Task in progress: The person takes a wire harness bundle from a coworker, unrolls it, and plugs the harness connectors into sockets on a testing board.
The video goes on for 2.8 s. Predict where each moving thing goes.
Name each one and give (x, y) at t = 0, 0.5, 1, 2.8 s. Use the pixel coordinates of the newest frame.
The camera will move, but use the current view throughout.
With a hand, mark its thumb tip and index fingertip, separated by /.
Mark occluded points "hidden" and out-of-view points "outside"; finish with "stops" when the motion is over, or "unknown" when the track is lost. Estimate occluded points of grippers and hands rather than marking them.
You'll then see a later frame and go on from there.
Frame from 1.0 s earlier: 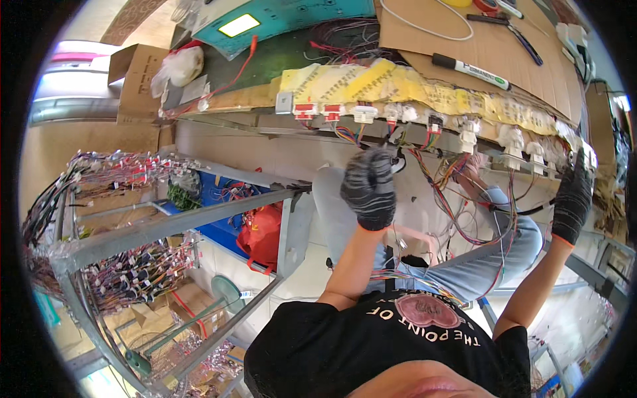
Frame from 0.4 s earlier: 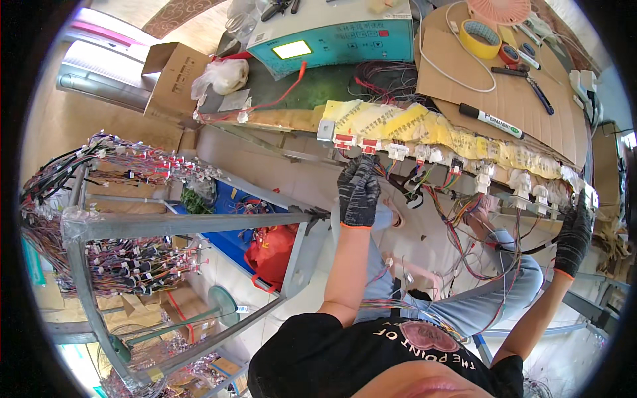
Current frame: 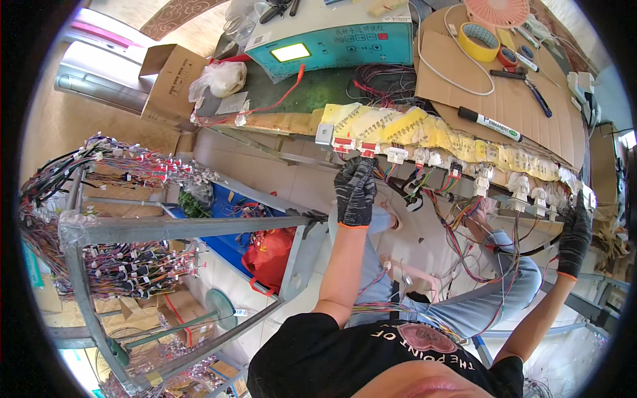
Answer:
left hand: (364, 163)/(367, 160) (358, 163)/(359, 158) (357, 168)/(360, 159) (385, 170)/(386, 168)
right hand: (574, 211)/(583, 192) (576, 233)/(588, 216) (405, 240)/(401, 225) (407, 176)/(403, 172)

